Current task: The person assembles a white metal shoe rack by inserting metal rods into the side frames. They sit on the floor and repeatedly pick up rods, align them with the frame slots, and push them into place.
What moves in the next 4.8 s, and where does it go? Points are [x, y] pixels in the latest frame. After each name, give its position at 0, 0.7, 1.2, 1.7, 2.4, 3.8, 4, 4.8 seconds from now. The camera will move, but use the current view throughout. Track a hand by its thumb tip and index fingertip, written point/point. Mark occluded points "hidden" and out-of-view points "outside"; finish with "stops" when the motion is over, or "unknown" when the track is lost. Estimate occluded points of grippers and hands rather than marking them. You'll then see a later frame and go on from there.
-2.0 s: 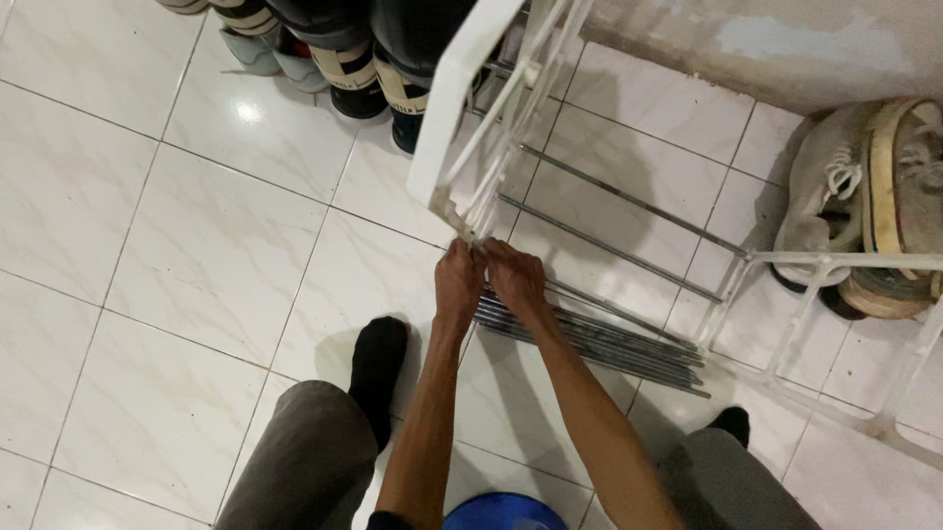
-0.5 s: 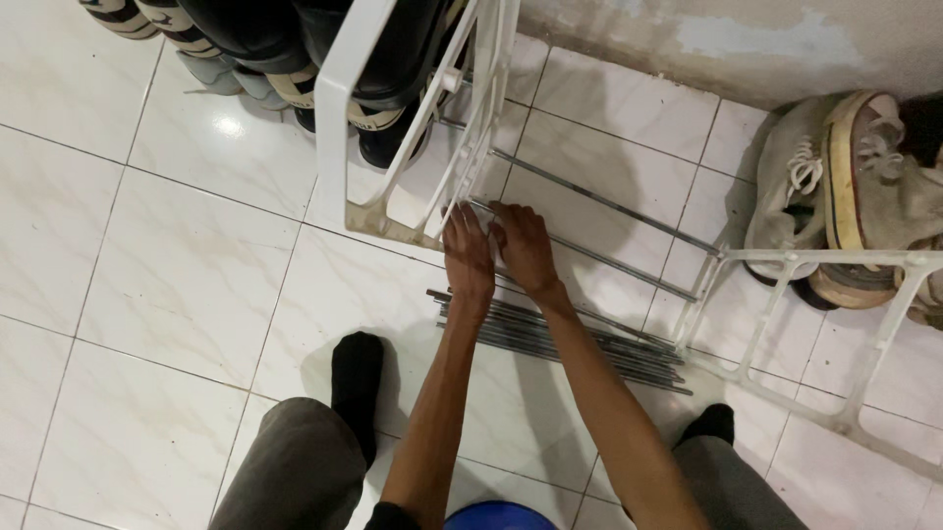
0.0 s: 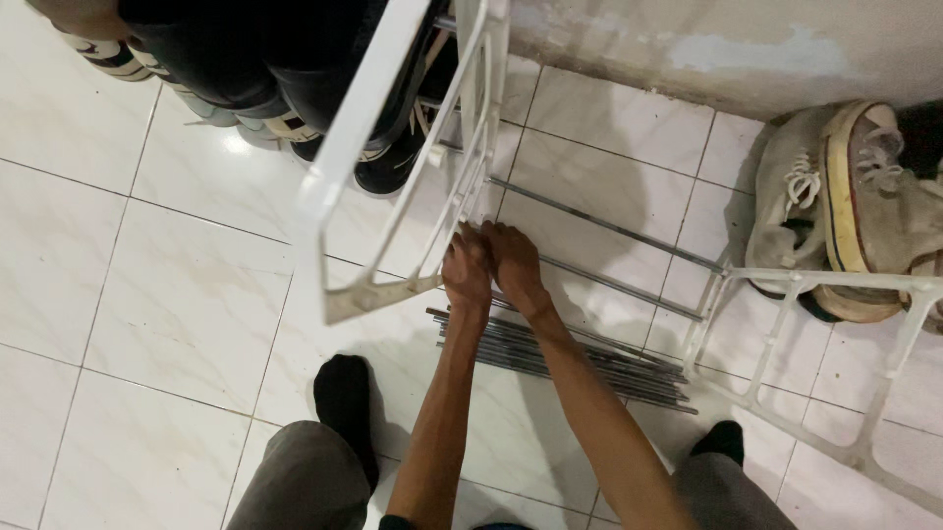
white plastic side frame: [420, 147] [383, 139] [384, 129] [381, 122] [374, 120] [374, 111] [380, 109] [385, 111]
left hand: [478, 249]/[460, 221] [475, 254]/[469, 240] [477, 256]/[464, 225] stops

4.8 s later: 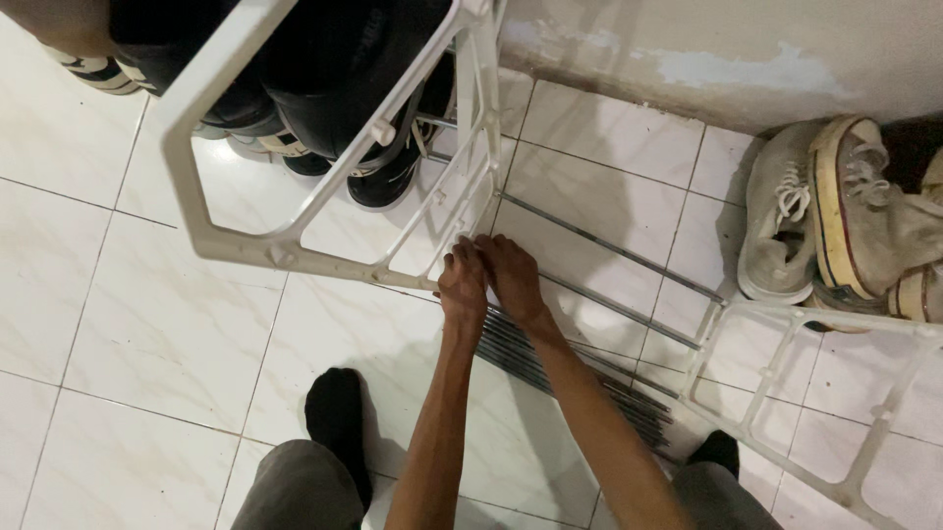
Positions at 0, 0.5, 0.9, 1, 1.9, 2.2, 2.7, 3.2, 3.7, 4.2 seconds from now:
white plastic side frame: [377, 132] [366, 128] [358, 130] [378, 133] [360, 170] [368, 182] [315, 165] [305, 159] [340, 144] [501, 83]
grey metal rod: [610, 247] [610, 247] [610, 247] [610, 247] [611, 250] [616, 247] [617, 259] stops
left hand: [476, 270]/[463, 240] [473, 267]/[464, 236] [472, 268]/[461, 236] [473, 270]/[462, 238] [481, 237]/[479, 200] [483, 230]/[485, 205] [473, 230]/[476, 208] [472, 233]/[474, 206] [484, 238]/[487, 223] [503, 270]/[508, 234]
right hand: [482, 263]/[478, 243] [485, 247]/[478, 242] [482, 252]/[479, 244] [480, 253]/[478, 246] [500, 213]/[501, 200] [504, 205]/[506, 205] [504, 208]/[512, 209] [519, 213]/[518, 204] [479, 200]/[484, 185] [546, 198]/[549, 201]

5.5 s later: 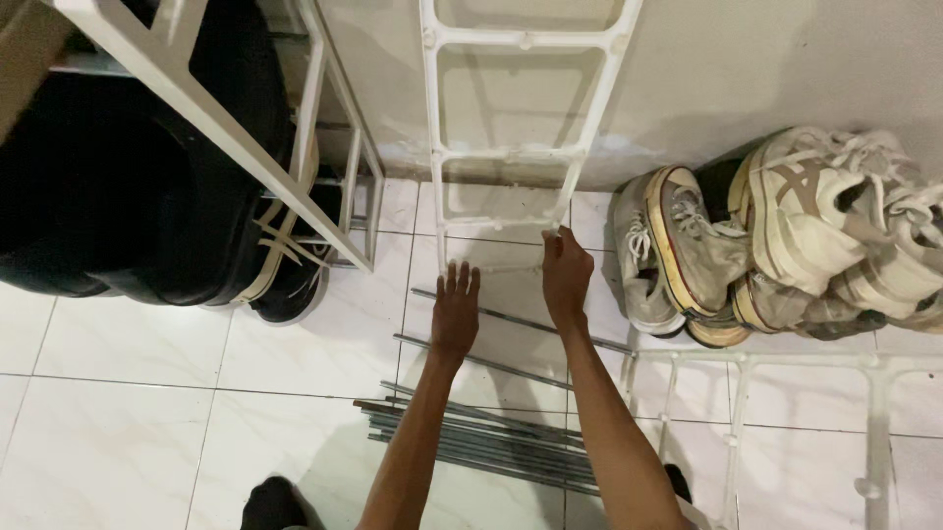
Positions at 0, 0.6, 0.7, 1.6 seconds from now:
white plastic side frame: [516, 125] [502, 144] stops
left hand: [468, 300]/[472, 266] [463, 299]/[468, 267] [463, 299]/[469, 267] [494, 337]/[506, 315]
right hand: [545, 233]/[554, 230] [512, 273]/[529, 252] [508, 281]/[521, 255] [551, 343]/[562, 328]

